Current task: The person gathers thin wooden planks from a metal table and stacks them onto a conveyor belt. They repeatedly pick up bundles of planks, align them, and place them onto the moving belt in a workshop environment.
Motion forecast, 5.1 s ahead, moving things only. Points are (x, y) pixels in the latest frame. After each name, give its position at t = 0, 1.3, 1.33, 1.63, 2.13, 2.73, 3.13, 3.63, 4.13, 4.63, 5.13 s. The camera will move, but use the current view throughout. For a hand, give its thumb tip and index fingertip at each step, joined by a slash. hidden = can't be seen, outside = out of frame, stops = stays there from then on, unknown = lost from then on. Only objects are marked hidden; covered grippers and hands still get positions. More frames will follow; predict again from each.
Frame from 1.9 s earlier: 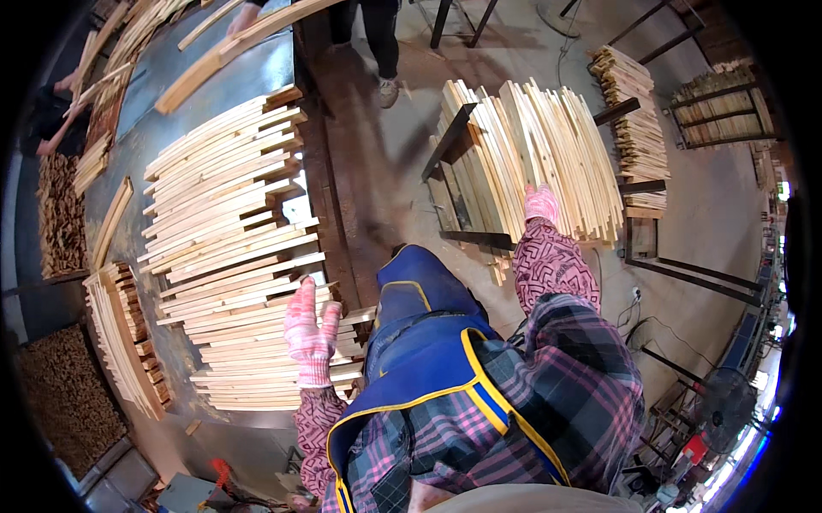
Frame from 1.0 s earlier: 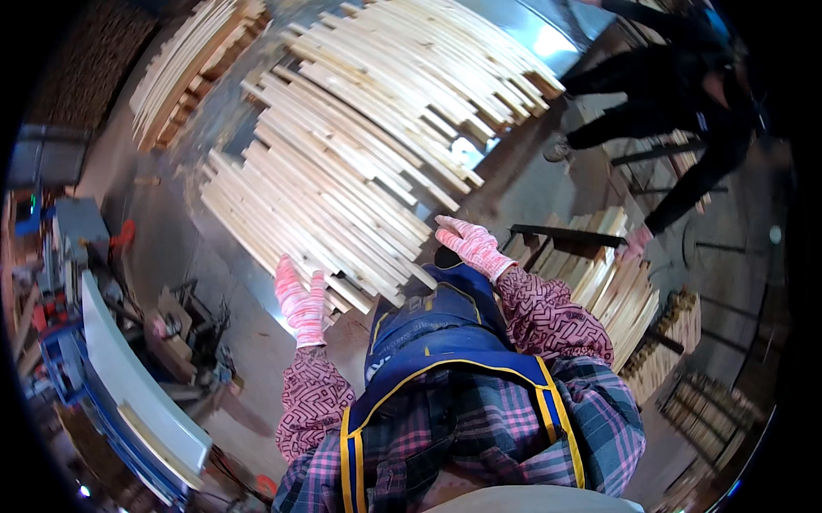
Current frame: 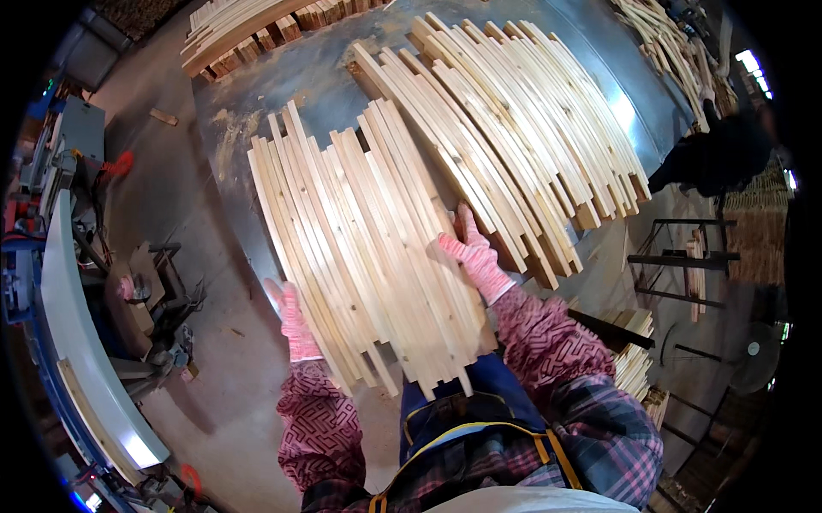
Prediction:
wide stack of pale wooden planks: (366, 244) (524, 119) (524, 115) (503, 125) (437, 165) (399, 169) stops
small bundle of curved wooden planks: (593, 109) (593, 109) (593, 109) (593, 109) (593, 109) (593, 109) (596, 90) (579, 94) (582, 116) (579, 114) (567, 124)
left hand: (282, 292)/(287, 276) (460, 183)/(399, 165) (461, 185)/(399, 163) (452, 177)/(403, 161) (291, 235)/(307, 228) (230, 206)/(222, 214) (566, 97)/(542, 78) (592, 117)/(563, 92) (609, 183)/(578, 158) (613, 185)/(582, 158) (592, 174)/(554, 143)
right hand: (439, 239)/(455, 207) (583, 88)/(585, 92) (587, 83)/(592, 87) (578, 85)/(591, 105) (527, 111)/(538, 132) (602, 133)/(614, 102) (630, 139)/(644, 119) (608, 153)/(624, 141) (609, 166)/(623, 143) (611, 151)/(622, 145) (598, 143)/(589, 144)

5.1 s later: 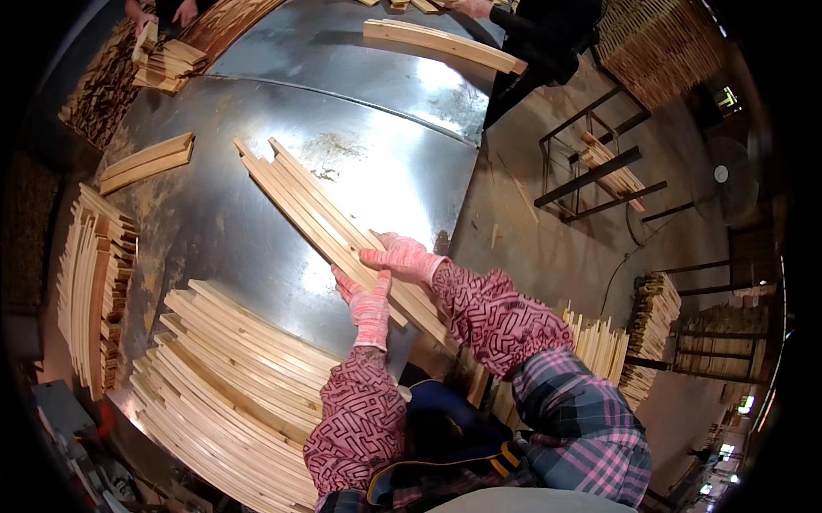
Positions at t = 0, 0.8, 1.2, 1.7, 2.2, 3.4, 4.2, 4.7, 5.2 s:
small bundle of curved wooden planks: (334, 231) (272, 387) (281, 389) (307, 406) (307, 406) hidden hidden hidden hidden
large bundle of thin wooden planks: (591, 346) (591, 346) (591, 346) (591, 346) (591, 346) (591, 346) (591, 346) (529, 382) (508, 370)
left hand: (388, 274)/(332, 269) (340, 417)/(282, 416) (368, 472)/(331, 453) (454, 507)/(462, 491) (526, 490)/(528, 477) (596, 412)/(583, 395) (547, 445)/(546, 428) (477, 458)/(473, 453) (439, 448)/(433, 435)
right hand: (361, 256)/(370, 233) (314, 418)/(309, 372) (355, 442)/(370, 401) (516, 478)/(526, 462) (579, 445)/(600, 434) (606, 384)/(604, 385) (575, 406)/(572, 393) (572, 407)/(577, 392) (567, 414)/(575, 397)

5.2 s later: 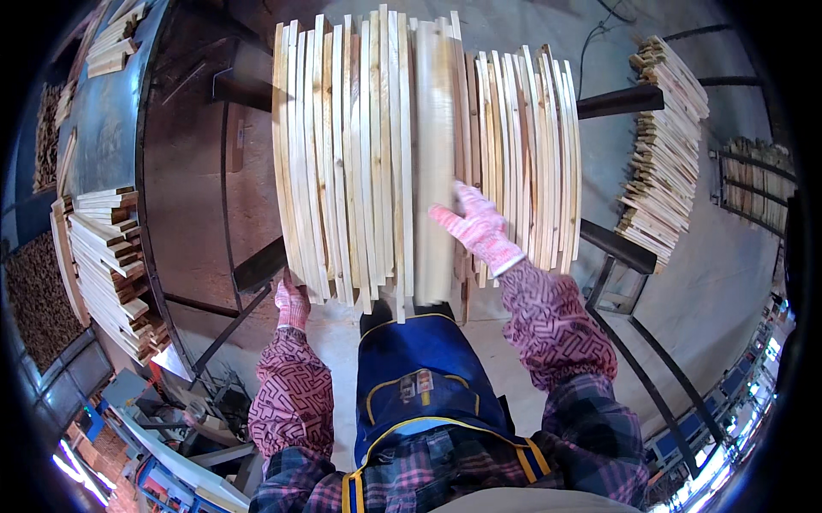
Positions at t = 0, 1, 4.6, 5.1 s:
large bundle of thin wooden planks: (360, 160) (376, 183) (206, 311) (198, 331)
small bundle of thin wooden planks: hidden hidden (220, 412) (206, 400)
left hand: (296, 282)/(287, 265) (299, 244)/(320, 236) (208, 380)/(204, 377) (223, 396)/(221, 417)
right hand: (442, 208)/(456, 175) (455, 195)/(486, 176) (159, 266)/(169, 277) (134, 291)/(148, 303)

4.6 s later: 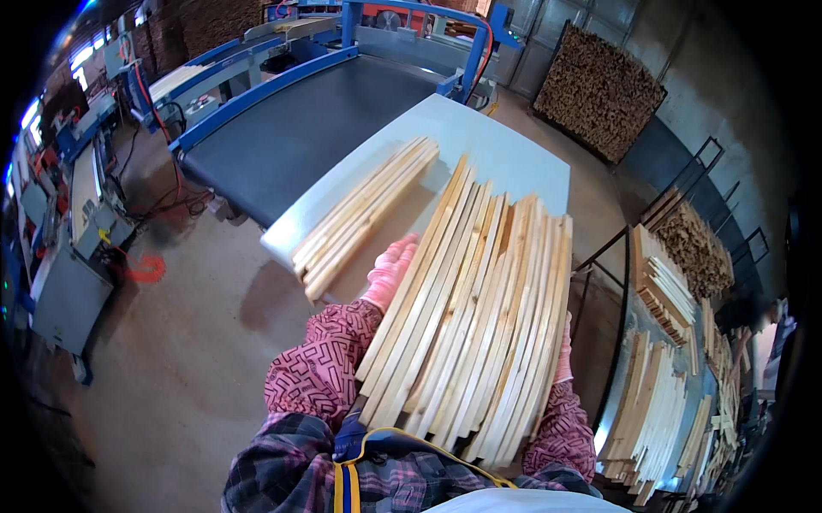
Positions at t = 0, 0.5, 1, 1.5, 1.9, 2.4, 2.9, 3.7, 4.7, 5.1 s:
large bundle of thin wooden planks: (475, 314) (471, 274) (440, 238) (390, 220) (377, 210) (381, 203) (384, 205) (373, 214) (368, 206) (374, 197)
small bundle of thin wooden planks: (363, 215) (400, 226) (369, 185) (340, 160) (335, 144) (337, 127) (317, 130) stops
narrow bundle of wooden planks: hidden hidden hidden hidden hidden hidden hidden (471, 253) (493, 264) (521, 283)
left hand: (415, 249)/(412, 240) (392, 255)/(358, 211) (369, 214)/(347, 184) (322, 183)/(316, 178) (310, 176)/(309, 171) (324, 173)/(323, 170) (321, 197)/(321, 181) (380, 224)/(373, 196) (383, 234)/(383, 208) (442, 280)/(438, 270)
right hand: (572, 318)/(543, 309) (579, 275)/(546, 270) (549, 243)/(528, 243) (485, 234)/(489, 239) (465, 219)/(481, 212) (461, 209)/(473, 210) (451, 225)/(454, 220) (475, 245)/(492, 249) (484, 273)/(526, 262) (507, 309)/(547, 294)

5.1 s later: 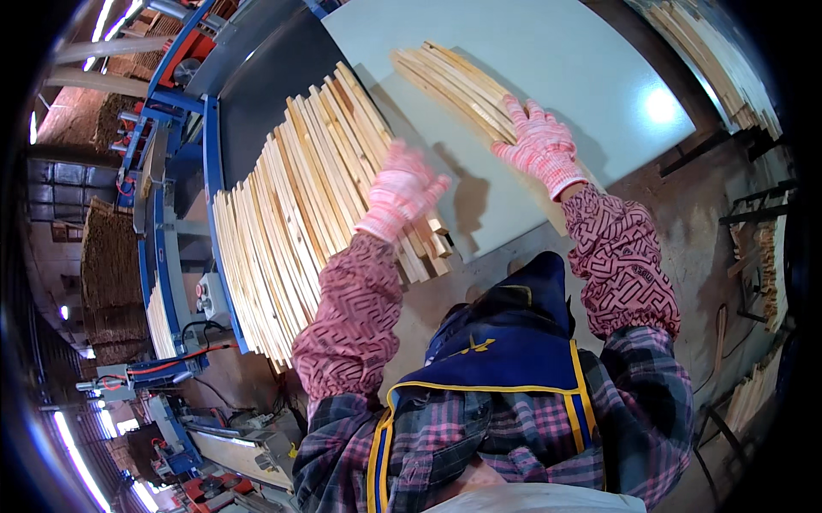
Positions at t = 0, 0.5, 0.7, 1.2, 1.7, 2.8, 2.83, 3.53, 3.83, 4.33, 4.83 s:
large bundle of thin wooden planks: (315, 212) (318, 212) (326, 219) (334, 228) (332, 229) (260, 151) stops
narrow bundle of wooden planks: (485, 113) (484, 113) (481, 118) (501, 125) (501, 125) (494, 155) (489, 148) (473, 202) (469, 182) (435, 161) (445, 159)
single wooden plank: hidden hidden (397, 153) (409, 146) (446, 152) (477, 169) (472, 161) (458, 209) (459, 189) (430, 171) (445, 172)
left hand: (434, 186)/(420, 179) (418, 196)/(402, 165) (414, 219)/(399, 184) (420, 220)/(408, 186) (427, 220)/(413, 184) (255, 297)/(233, 295) (268, 297)/(242, 296) (508, 256)/(470, 231) (376, 145)/(347, 136) (334, 115)/(303, 120) (393, 130)/(354, 124)
right hand: (502, 148)/(515, 97) (500, 148)/(515, 99) (504, 149)/(517, 100) (429, 202)/(451, 171) (512, 202)/(527, 192) (541, 207)/(557, 150) (535, 211)/(553, 153) (504, 231)/(515, 180) (496, 232)/(498, 169) (502, 243)/(503, 182) (514, 240)/(510, 175)

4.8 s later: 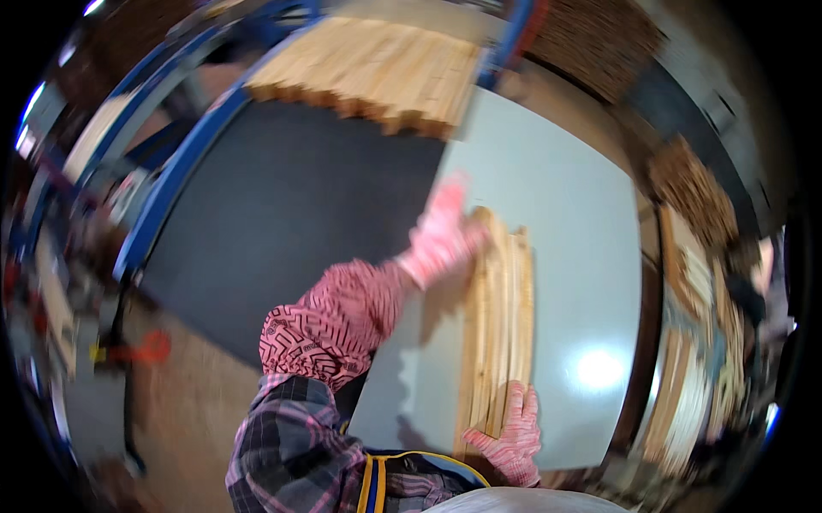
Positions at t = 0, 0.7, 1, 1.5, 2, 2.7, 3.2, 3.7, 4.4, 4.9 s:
narrow bundle of wooden planks: (498, 327) (438, 434) (421, 461) stops
left hand: (479, 232)/(457, 179) (440, 441)/(418, 384) (327, 468)/(308, 430) outside/(262, 502) outside outside outside outside outside (679, 494)/(673, 484)
right hand: (463, 438)/(518, 386) (492, 392)/(498, 357) (485, 424)/(499, 398) (335, 486)/(334, 472) outside outside outside outside outside (658, 509)/(669, 504)

